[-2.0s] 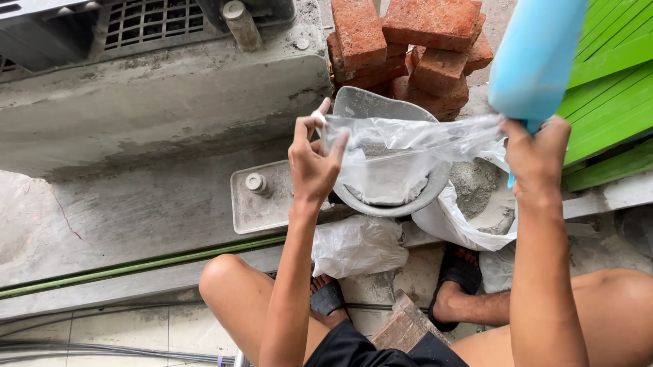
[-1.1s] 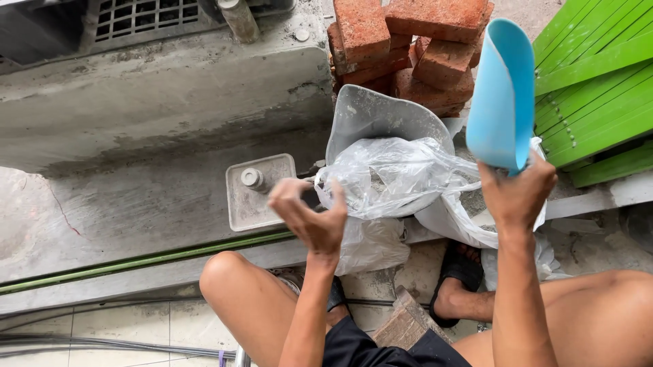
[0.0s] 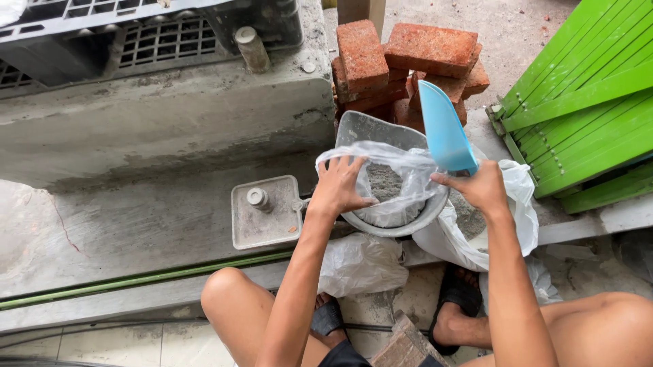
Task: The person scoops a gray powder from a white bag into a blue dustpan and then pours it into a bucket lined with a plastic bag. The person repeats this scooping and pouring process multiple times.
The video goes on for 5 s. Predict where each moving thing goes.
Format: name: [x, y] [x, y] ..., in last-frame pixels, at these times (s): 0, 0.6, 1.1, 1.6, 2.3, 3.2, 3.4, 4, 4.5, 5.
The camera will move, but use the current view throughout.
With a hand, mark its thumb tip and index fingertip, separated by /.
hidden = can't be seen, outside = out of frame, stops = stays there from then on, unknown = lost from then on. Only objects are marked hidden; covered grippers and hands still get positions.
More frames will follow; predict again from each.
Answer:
blue plastic scoop: [447, 133] [463, 122] [477, 126] [448, 112] [409, 124] [399, 139] [397, 140] [522, 139] [495, 197] [472, 214]
translucent plastic bag: [384, 183] [397, 182] [397, 191] [386, 177] [381, 178] [383, 183] [382, 183] [387, 180] stops
left hand: [377, 207]/[367, 157] [408, 211]/[414, 173] [395, 203]/[397, 191] [366, 197]/[378, 141] [399, 216]/[395, 192] [372, 215]/[380, 156] [368, 210]/[378, 159] [433, 205]/[439, 172] [394, 190]/[399, 173] [367, 185]/[372, 172]
right hand: [437, 181]/[464, 184] [452, 170]/[472, 179] [461, 176]/[475, 179] [440, 163]/[454, 157] [402, 175]/[411, 180] [415, 195]/[438, 167] [413, 195]/[434, 172] [571, 169]/[526, 204] [497, 221]/[516, 221] [470, 231]/[485, 232]

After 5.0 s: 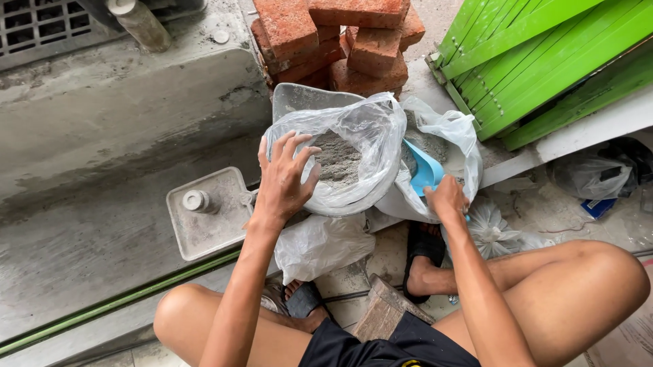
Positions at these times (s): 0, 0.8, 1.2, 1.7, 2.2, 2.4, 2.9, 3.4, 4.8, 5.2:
blue plastic scoop: [426, 171] [436, 168] [446, 161] [455, 160] [461, 152] [465, 127] [389, 135] [376, 139] [378, 145] [378, 139]
left hand: [316, 168]/[319, 153] [314, 158]/[313, 142] [317, 158]/[316, 145] [319, 161]/[319, 146] [317, 158]/[315, 147] [317, 155]/[315, 144] [304, 159]/[306, 137] [289, 161]/[303, 134] [306, 180]/[310, 177] [306, 176]/[312, 175]
right hand: [427, 189]/[441, 187] [437, 182]/[442, 203] [452, 179]/[454, 200] [467, 185]/[467, 195] [473, 184]/[472, 192] [482, 160]/[486, 171] [425, 153]/[434, 167] [405, 152]/[422, 163] [407, 155]/[422, 152] [407, 153]/[419, 142]

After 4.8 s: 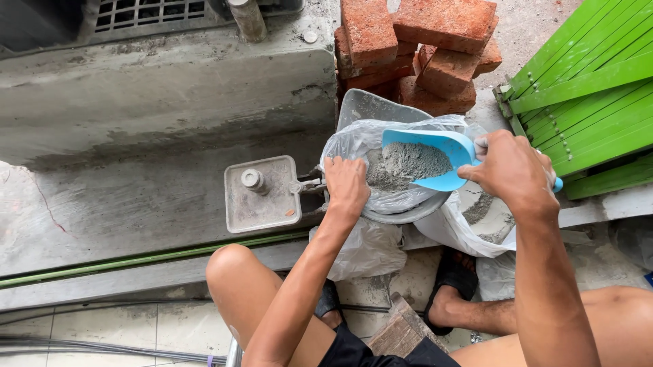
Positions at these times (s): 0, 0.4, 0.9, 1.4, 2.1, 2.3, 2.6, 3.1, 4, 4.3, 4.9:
blue plastic scoop: [439, 160] [438, 155] [438, 144] [524, 172] [470, 196] [471, 197] [472, 196] [495, 188] [473, 148] [442, 169] [430, 163]
left hand: [355, 182]/[360, 180] [356, 178]/[362, 178] [357, 174]/[350, 171] [357, 168]/[351, 170] [366, 170]/[350, 171] [359, 164]/[352, 171] [362, 165]/[357, 173] [358, 169]/[352, 173] [400, 195]/[401, 201] [420, 213]/[403, 211] [420, 221]/[394, 210]
right hand: [467, 176]/[484, 175] [465, 174]/[480, 166] [465, 163]/[472, 156] [522, 198]/[555, 201] [468, 214]/[483, 218] [469, 215]/[487, 218] [472, 215]/[490, 219] [505, 208]/[505, 221] [483, 191]/[501, 191] [455, 196]/[501, 187] [475, 178]/[471, 167]

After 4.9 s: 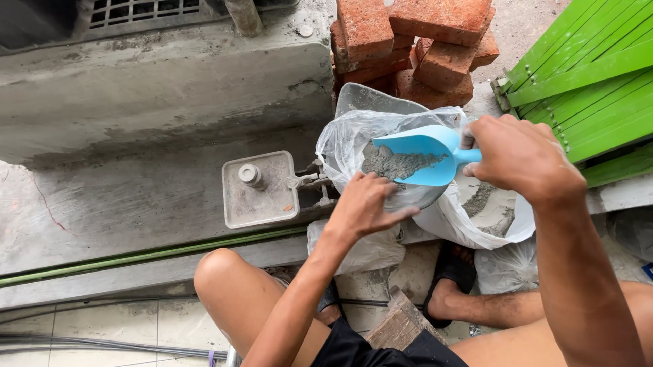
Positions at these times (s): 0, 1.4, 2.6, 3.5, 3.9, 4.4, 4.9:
blue plastic scoop: [426, 155] [438, 116] [521, 190] [500, 186] [480, 187] [480, 189] [486, 189]
translucent plastic bag: [380, 156] [392, 160] [400, 150] [403, 153] [401, 154] stops
left hand: [417, 213]/[392, 203] [381, 170]/[346, 163] [410, 186]/[403, 179] [440, 190]/[436, 193] [444, 192]/[441, 189] [428, 192]/[424, 193] [430, 187]/[428, 190]
right hand: [471, 169]/[468, 159] [464, 139]/[463, 131] [544, 195]/[544, 197] [508, 194]/[511, 194] [490, 193]/[497, 203] [483, 202]/[492, 212] [497, 207]/[496, 223]

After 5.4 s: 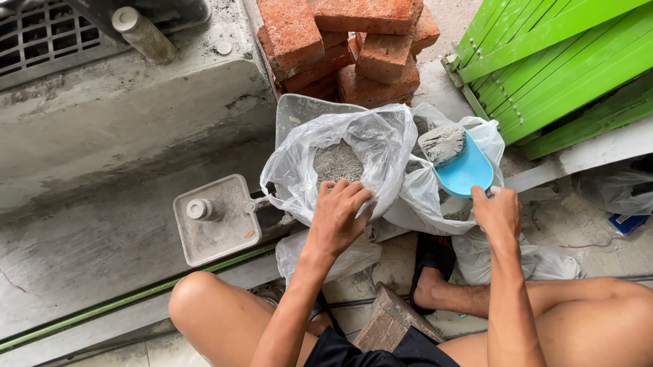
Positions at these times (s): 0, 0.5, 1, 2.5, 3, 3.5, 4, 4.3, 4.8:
blue plastic scoop: [461, 165] [463, 151] [471, 100] [383, 148] [397, 165] [397, 167] [404, 165] [401, 162] [384, 160]
translucent plastic bag: [341, 165] [340, 163] [343, 165] [341, 175] [340, 173] [354, 164] [353, 173] [350, 168] [342, 168]
left hand: [371, 206]/[368, 204] [381, 202]/[374, 208] [365, 164]/[357, 160] [305, 146]/[306, 160] [304, 132]/[293, 130] [315, 126]/[315, 118] [324, 143]/[321, 148] [325, 163]/[307, 129] [277, 140]/[286, 146]
right hand: [478, 195]/[475, 206] [484, 189]/[479, 199] [508, 135]/[523, 163] [413, 164]/[432, 139] [427, 178]/[444, 157] [431, 178]/[444, 169] [438, 175]/[453, 164] [434, 173]/[448, 172] [409, 174]/[425, 152]

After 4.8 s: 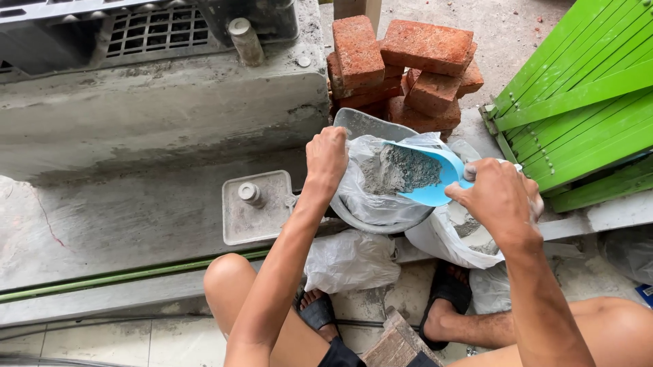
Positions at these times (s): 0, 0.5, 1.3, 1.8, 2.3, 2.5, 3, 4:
blue plastic scoop: [426, 174] [424, 171] [431, 174] [412, 170] [401, 180] [417, 179] [408, 175] [450, 168]
left hand: [329, 146]/[336, 152] [334, 164]/[336, 157] [374, 122]/[366, 128] [366, 171]/[346, 172] [346, 164]/[337, 161] [342, 166]/[333, 162] [348, 175]/[341, 173] [337, 173]/[327, 173]
right hand: [448, 189]/[464, 174] [449, 187]/[463, 172] [451, 191]/[467, 175] [440, 178]/[448, 180] [430, 186]/[438, 185] [439, 190]/[453, 185] [432, 183]/[448, 174] [474, 193]/[495, 181]

